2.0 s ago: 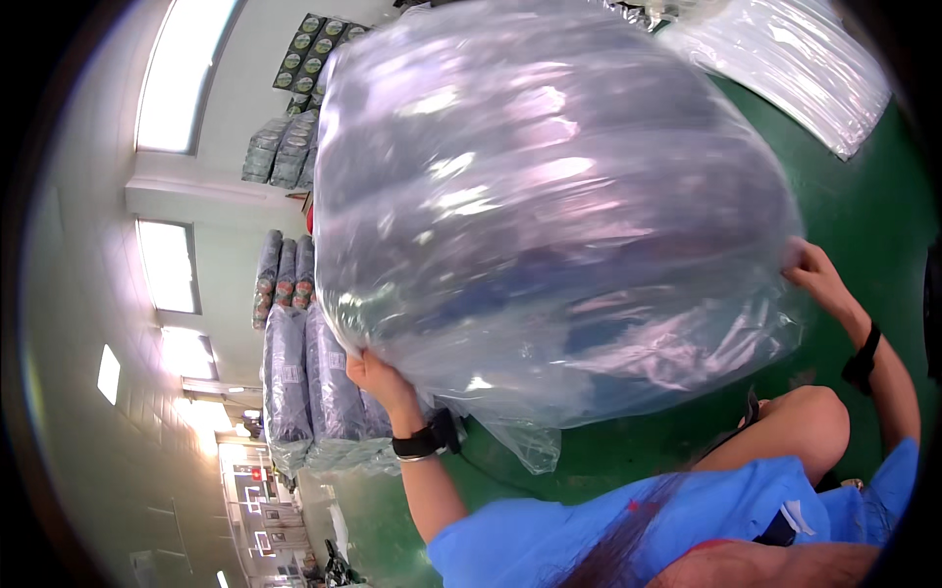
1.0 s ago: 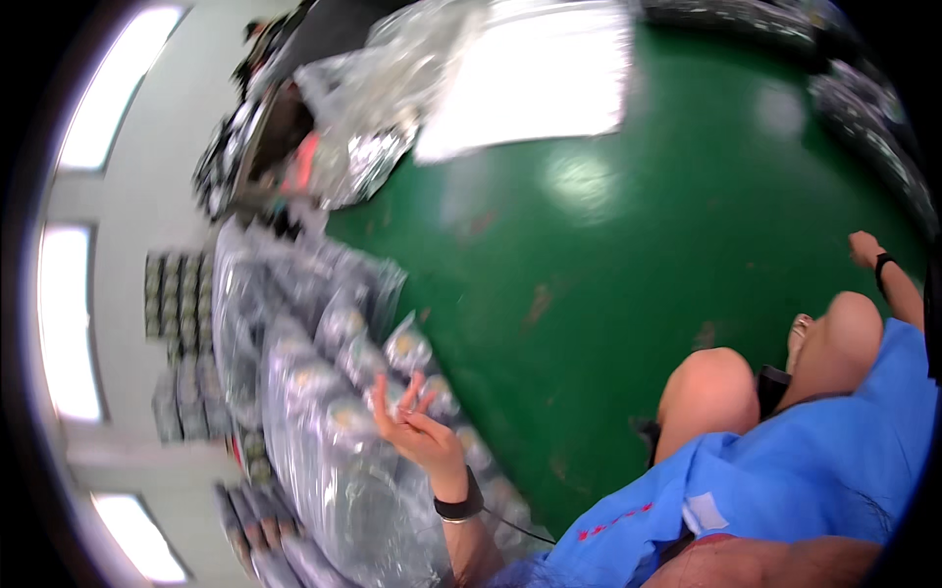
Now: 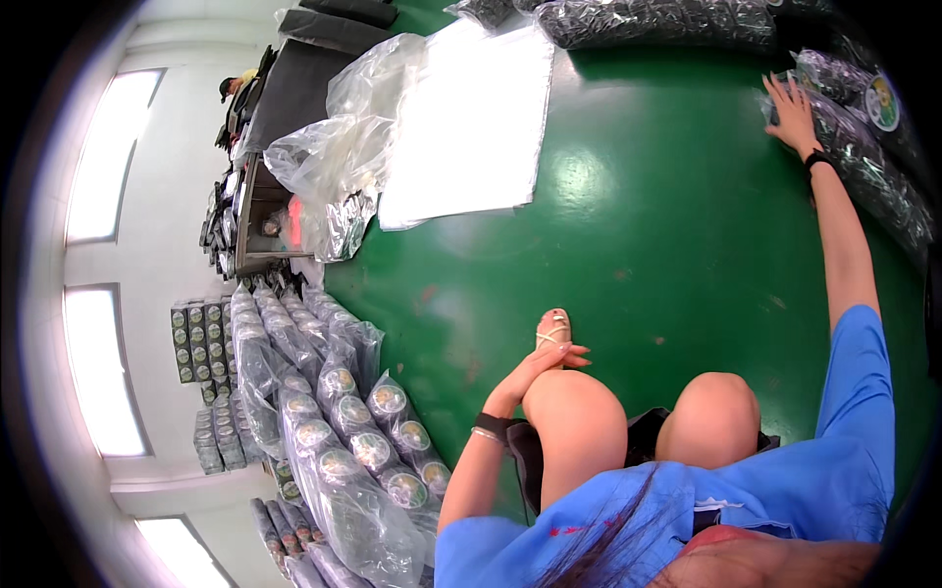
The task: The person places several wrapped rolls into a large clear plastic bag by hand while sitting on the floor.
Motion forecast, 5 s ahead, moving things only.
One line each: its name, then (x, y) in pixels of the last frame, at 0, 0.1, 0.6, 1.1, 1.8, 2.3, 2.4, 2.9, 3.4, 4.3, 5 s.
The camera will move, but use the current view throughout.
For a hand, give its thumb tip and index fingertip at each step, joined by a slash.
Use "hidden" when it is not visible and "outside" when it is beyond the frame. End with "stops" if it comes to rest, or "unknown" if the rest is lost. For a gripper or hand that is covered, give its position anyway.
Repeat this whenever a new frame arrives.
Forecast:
large clear plastic bag: (471, 125) (471, 125) (471, 125) (502, 134) (543, 158) (560, 164) (567, 163) (628, 194) (622, 178) (556, 187) (590, 199)
black wrapped roll: (861, 165) (857, 163) (810, 183) (812, 203) (812, 203) (812, 203) (812, 203) (825, 197) (655, 126) (601, 179) (564, 158)
left hand: (562, 344)/(582, 352) (568, 331)/(584, 335) (476, 230)/(475, 204) (484, 214)/(483, 217) (613, 209)/(587, 203) (607, 234)/(592, 212) (594, 233)/(591, 230) (606, 180)/(609, 164) (617, 140)/(623, 130) (670, 183)/(663, 177) (696, 305)/(733, 269)
right hand: (780, 129)/(768, 82) (786, 143)/(777, 104) (799, 262)/(793, 219) (765, 420)/(778, 403) (577, 229)/(581, 228) (630, 234)/(626, 235) (626, 232)/(622, 235) (785, 236)/(785, 249) (649, 241)/(656, 256) (632, 284)/(669, 244) (656, 222)/(682, 202)

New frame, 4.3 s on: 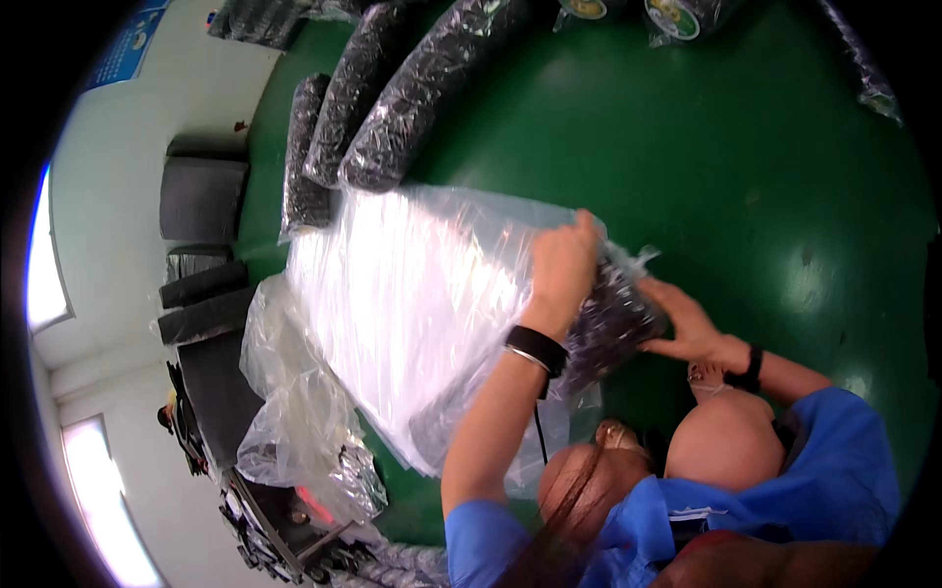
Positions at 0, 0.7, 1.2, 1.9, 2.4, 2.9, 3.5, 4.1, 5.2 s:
large clear plastic bag: (493, 323) (529, 329) (544, 318) (538, 334) (554, 290) (569, 275) (485, 329) (497, 385) (507, 347)
black wrapped roll: (567, 338) (516, 330) (518, 326) (515, 314) (488, 260) (534, 261) (447, 296) (479, 327) (459, 319)
left hand: (591, 232)/(579, 233) (726, 320)/(728, 255) (698, 263)/(699, 246) (729, 232)/(732, 282) (822, 297)/(806, 358) (509, 416)/(489, 415) (632, 481)/(639, 473) (485, 564)/(483, 563) (579, 254)/(573, 256)
right hand: (645, 350)/(640, 284) (611, 277)/(612, 234) (623, 302)/(625, 260) (589, 250)/(616, 210) (505, 136)/(529, 86) (571, 393)/(535, 369) (470, 404)/(428, 393) (554, 344)/(543, 298) (560, 297)/(552, 270)

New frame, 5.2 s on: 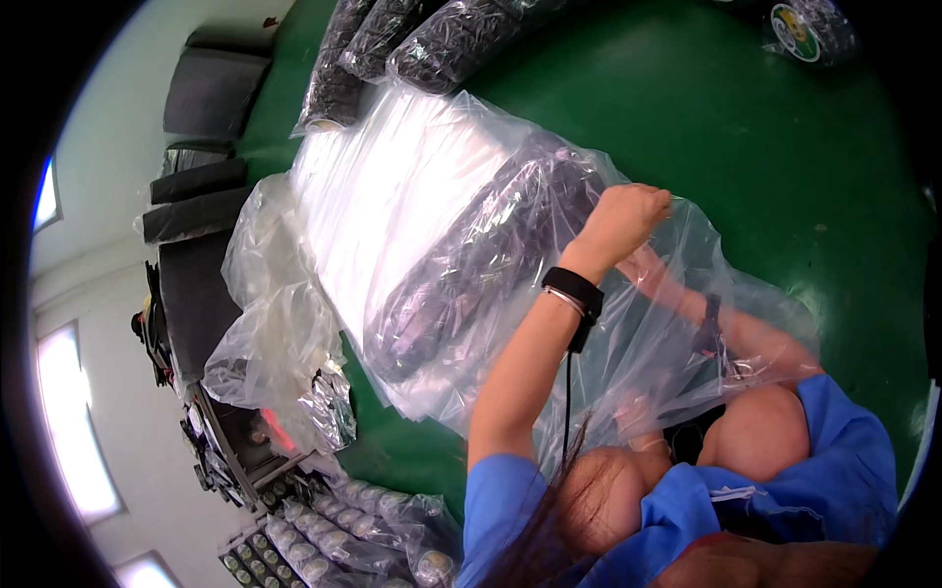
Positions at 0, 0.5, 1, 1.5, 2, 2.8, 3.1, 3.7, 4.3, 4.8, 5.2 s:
large clear plastic bag: (559, 301) (558, 293) (619, 256) (643, 271) (595, 220) (638, 207) (789, 173) (866, 152) (743, 218) (820, 205) (734, 219)
black wrapped roll: (483, 257) (495, 258) (484, 220) (483, 141) stops
black wrapped roll: hidden hidden hidden hidden hidden hidden hidden (869, 169) (820, 263) (763, 218) (753, 225)
left hand: (667, 219)/(658, 219) (734, 244)/(709, 267) (867, 332)/(829, 367) (611, 256)/(592, 211) (649, 197)/(594, 140) (669, 311)/(664, 313) (809, 217)/(806, 217) (880, 213)/(870, 202) (845, 175)/(832, 147) unknown
right hand: (624, 258)/(616, 227) (607, 239)/(634, 202) (561, 138)/(587, 91) (663, 289)/(653, 243) (847, 373)/(854, 355) unknown

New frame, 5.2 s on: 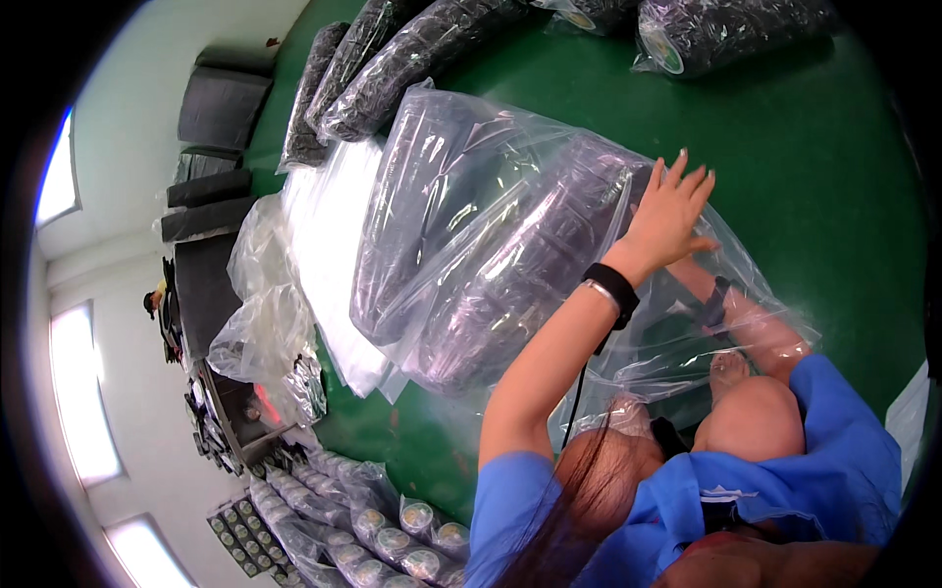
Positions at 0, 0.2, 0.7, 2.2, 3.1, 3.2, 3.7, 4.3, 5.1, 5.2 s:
large clear plastic bag: (530, 257) (532, 249) (512, 260) (544, 243) (548, 229) (548, 229) (526, 235) (525, 264) (524, 266) (510, 276)
black wrapped roll: (527, 265) (525, 264) (498, 251) (478, 236) (447, 223) stops
black wrapped roll: (732, 31) (732, 31) (732, 31) (732, 31) (732, 31) (731, 30) (810, 72) (693, 248) (582, 296) (565, 315)
left hand: (709, 229)/(719, 187) (697, 241)/(695, 233) (785, 305)/(770, 298) (648, 383)/(649, 396) (671, 355)/(654, 288) (648, 356)/(663, 313) (536, 263)/(551, 274) (559, 304)/(558, 308) (721, 222)/(699, 174) (695, 216)/(689, 214)
right hand: (645, 200)/(669, 172) (643, 220)/(670, 199) (559, 145)/(573, 116) (528, 345)/(492, 353) (744, 112)/(739, 104) (677, 55)/(675, 36) (808, 141)/(809, 138) (525, 409)/(512, 409) (712, 272)/(720, 214) (692, 309)/(699, 252)

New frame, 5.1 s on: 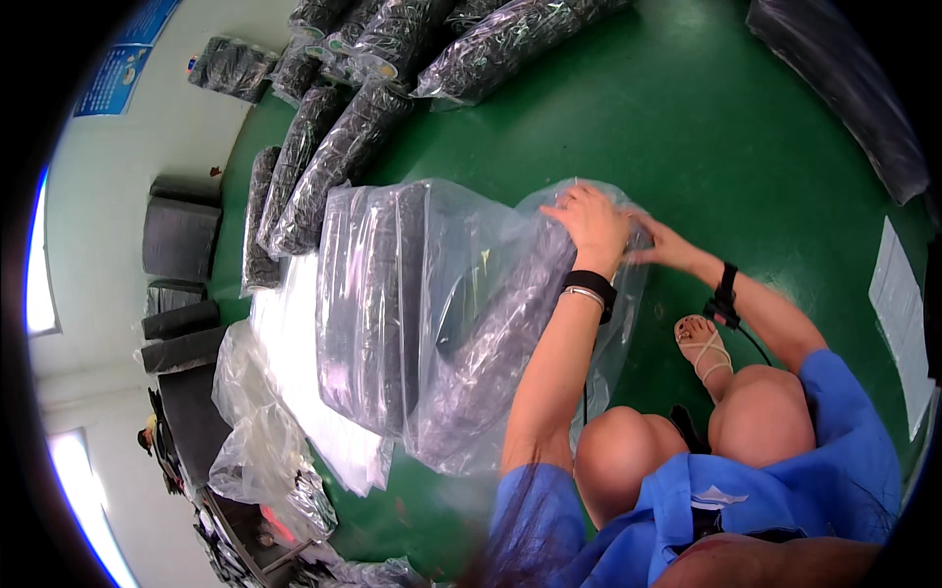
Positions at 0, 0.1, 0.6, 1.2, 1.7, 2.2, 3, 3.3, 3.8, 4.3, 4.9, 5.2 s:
large clear plastic bag: (464, 316) (457, 330) (445, 339) (452, 343) (451, 335) (423, 326) (447, 307) (442, 266) (447, 266) (475, 278) (474, 268) (459, 279)
black wrapped roll: (518, 323) (508, 343) (482, 359) (475, 358) (462, 338) (434, 317) stops
black wrapped roll: (518, 41) (518, 41) (518, 41) (518, 41) (518, 41) (518, 41) (581, 68) (650, 52) (644, 98) (589, 246) (607, 203) (606, 170)
left hand: (618, 215)/(583, 184) (597, 222)/(592, 223) (684, 310)/(680, 305) (629, 303)/(627, 295) (632, 292)/(625, 272) (477, 307)/(438, 291) (545, 361)/(543, 366) (477, 276)/(497, 284) (475, 269)/(487, 295) (631, 290)/(568, 227) (589, 226)/(563, 179) (552, 193)/(540, 197)
right hand: (628, 261)/(618, 210) (624, 299)/(611, 249) (593, 338)/(570, 306) (581, 309)/(582, 273) (528, 237)/(531, 204) (657, 294)/(652, 291) (591, 146)/(572, 126) (623, 98)/(619, 75) (639, 167)/(652, 177) (615, 406)/(603, 405) (633, 182)/(613, 156) (642, 300)/(611, 230)

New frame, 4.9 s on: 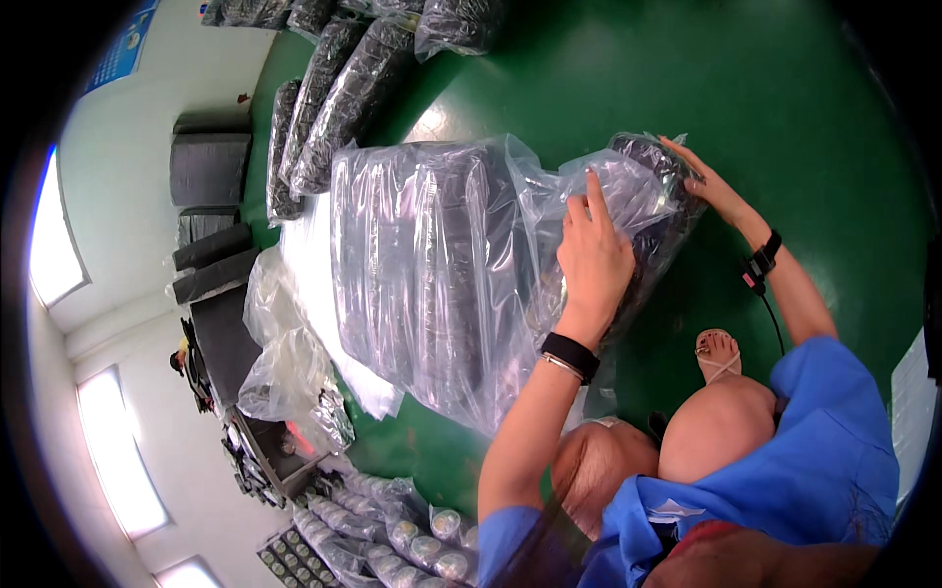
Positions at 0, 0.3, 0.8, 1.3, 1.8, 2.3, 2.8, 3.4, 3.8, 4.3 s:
large clear plastic bag: (478, 272) (462, 281) (471, 300) (467, 309) (474, 308) (487, 293) (466, 273) (593, 263) (828, 265) (870, 298)
black wrapped roll: (358, 253) (358, 253) (358, 253) (358, 253) (358, 253) (358, 253) (358, 253) (464, 242) (693, 176) (838, 227)
black wrapped roll: (403, 265) (403, 265) (403, 265) (403, 265) (403, 265) (403, 265) (403, 265) (515, 238) (783, 268) (865, 320)
black wrapped roll: (465, 276) (465, 276) (465, 276) (465, 276) (465, 276) (465, 276) (465, 276) (607, 226) (864, 328) (879, 370)
black wrapped roll: (626, 257) (601, 290) (519, 334) (502, 332) (493, 327) (509, 306) (493, 290) (685, 298) (907, 390) (891, 421)
left hand: (615, 235)/(593, 178) (578, 191)/(564, 192) (706, 328)/(708, 323) (720, 351)/(725, 342) (556, 321)/(523, 285) (550, 397)/(497, 411) (580, 385)/(525, 377) (498, 363)/(473, 371) (637, 340)/(599, 297) (555, 437)/(615, 426)
right hand: (681, 184)/(665, 141) (655, 326)/(641, 242) (594, 312)/(575, 264) (565, 261)/(578, 219) (587, 175)/(590, 155) (605, 371)/(579, 348) (694, 258)/(652, 264) unknown

